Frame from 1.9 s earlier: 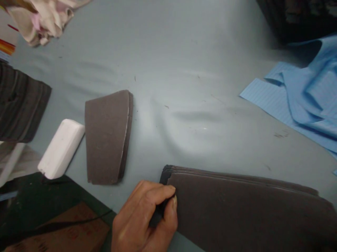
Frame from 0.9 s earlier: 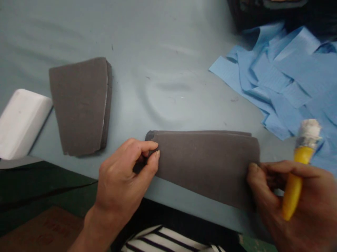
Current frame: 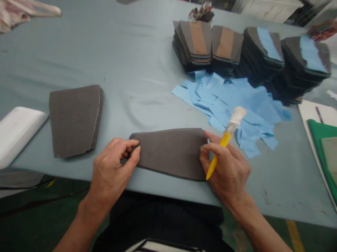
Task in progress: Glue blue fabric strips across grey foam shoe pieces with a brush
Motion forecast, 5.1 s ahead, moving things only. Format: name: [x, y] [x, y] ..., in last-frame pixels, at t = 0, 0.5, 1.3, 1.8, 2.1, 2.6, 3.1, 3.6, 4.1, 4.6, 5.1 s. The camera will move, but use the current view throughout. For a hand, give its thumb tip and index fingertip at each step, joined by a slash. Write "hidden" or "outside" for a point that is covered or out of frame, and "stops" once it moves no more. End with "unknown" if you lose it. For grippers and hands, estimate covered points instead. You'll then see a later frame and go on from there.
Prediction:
yellow-handled glue brush: [225, 142] [213, 142] [216, 139] [192, 140] [201, 139] [205, 140] [213, 139] [189, 136] [197, 135] [182, 140] [158, 146]
left hand: [136, 148]/[139, 145] [143, 148]/[146, 139] [179, 153]/[178, 135] [179, 152]/[179, 134] [182, 156]/[178, 135] [171, 153]/[165, 131] [172, 153]/[165, 130] [170, 153]/[165, 131] [186, 154]/[184, 133] [193, 158]/[184, 135] [184, 154]/[184, 136]
right hand: [204, 147]/[203, 149] [193, 148]/[198, 148] [195, 146]/[194, 145] [184, 148]/[175, 143] [185, 148]/[184, 145] [190, 149]/[189, 144] [195, 148]/[195, 142] [180, 147]/[174, 141] [182, 143]/[180, 136] unknown

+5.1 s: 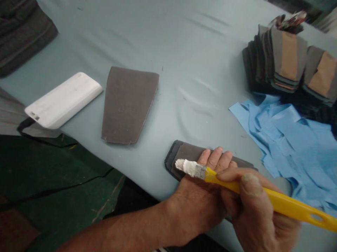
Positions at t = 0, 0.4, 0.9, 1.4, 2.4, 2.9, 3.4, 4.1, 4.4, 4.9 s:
yellow-handled glue brush: [247, 190] [243, 181] [243, 174] [243, 180] [302, 224] [282, 239] outside outside outside outside
left hand: [236, 189]/[237, 165] [236, 189]/[241, 164] [235, 186]/[246, 163] [236, 188]/[243, 164] [236, 193]/[235, 164] [234, 193]/[235, 164] [232, 190]/[231, 163] [233, 189]/[237, 161] stops
right hand: [240, 172]/[216, 182] [229, 164]/[209, 171] [232, 152]/[215, 168] [230, 158]/[213, 176] [281, 193]/[240, 198] unknown

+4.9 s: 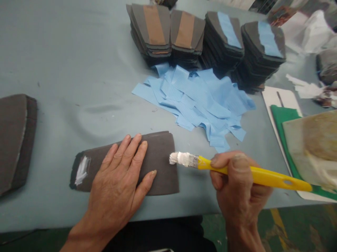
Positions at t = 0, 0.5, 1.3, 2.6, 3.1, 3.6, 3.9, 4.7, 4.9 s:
yellow-handled glue brush: [240, 172] [226, 169] [243, 175] [212, 106] [179, 93] [167, 92] [174, 80] [227, 6] outside
blue fabric strip: hidden hidden hidden hidden hidden hidden [169, 100] [184, 51] [206, 31]
right hand: [232, 150]/[209, 168] [222, 150]/[201, 166] [248, 156]/[221, 173] [192, 107]/[194, 105] [170, 100]/[167, 105] [167, 102]/[158, 103] [166, 97]/[164, 92] [200, 18]/[221, 7] outside

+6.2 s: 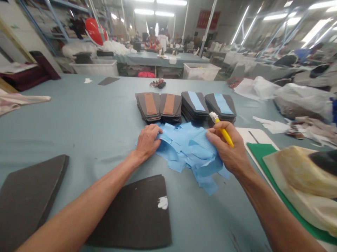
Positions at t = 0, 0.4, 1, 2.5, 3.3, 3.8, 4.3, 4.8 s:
yellow-handled glue brush: [221, 129] [222, 126] [237, 126] [230, 113] [227, 123] [197, 122] [147, 184] [140, 217]
blue fabric strip: [206, 150] [205, 145] [216, 143] [207, 119] [204, 133] [174, 140] [119, 203] [109, 247]
blue fabric strip: [165, 139] [166, 132] [173, 134] [166, 141] [161, 138] hidden hidden hidden
left hand: [165, 138]/[162, 132] [163, 124]/[165, 124] [164, 128]/[168, 124] [172, 137]/[166, 143] [150, 127]/[155, 114] [150, 149]/[160, 158] [104, 202]/[130, 179] [85, 238]/[99, 250]
right hand: [204, 134]/[214, 129] [205, 132]/[214, 126] [216, 129]/[228, 125] [213, 111]/[223, 110] [210, 122]/[220, 121] [177, 128]/[188, 128] [132, 197]/[138, 202] [127, 232]/[131, 234]

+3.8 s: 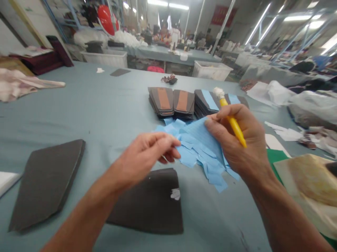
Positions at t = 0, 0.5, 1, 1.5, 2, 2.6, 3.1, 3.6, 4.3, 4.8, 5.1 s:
yellow-handled glue brush: [230, 117] [175, 171] [164, 202] [123, 230] [110, 225] [124, 187] [131, 185] stops
blue fabric strip: [200, 133] [145, 186] [133, 225] [109, 250] outside [113, 214] [121, 206] [123, 204] stops
left hand: [176, 139]/[181, 150] [135, 182]/[152, 166] [113, 214]/[121, 227] [93, 248]/outside [96, 243]/outside [109, 251]/[116, 235] [109, 246]/[115, 232] [109, 243]/[115, 229] [109, 245]/[116, 231] [108, 245]/[115, 233] [107, 247]/[113, 234]
right hand: [206, 121]/[216, 122] [159, 181]/[166, 187] [150, 213]/[153, 215] outside/[112, 245] [92, 235]/[99, 239] [115, 200]/[117, 201] [120, 195]/[122, 196] [124, 196]/[120, 198] stops

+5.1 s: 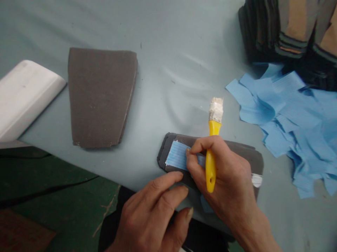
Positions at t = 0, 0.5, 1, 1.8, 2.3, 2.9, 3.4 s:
yellow-handled glue brush: [213, 146] [212, 145] [212, 145] [265, 161] [322, 177] [303, 174] [301, 173]
blue fabric strip: [197, 163] [199, 164] [199, 163] [217, 165] [222, 165] [219, 163] [218, 163]
left hand: [180, 203]/[184, 193] [171, 165]/[178, 153] [171, 158]/[179, 146] [172, 158]/[176, 142] [171, 156]/[179, 140] stops
right hand: [194, 153]/[195, 158] [193, 153]/[194, 159] [193, 152]/[194, 158] [240, 171]/[246, 170] [284, 176]/[288, 176] [272, 173]/[277, 176] [270, 171]/[275, 174]

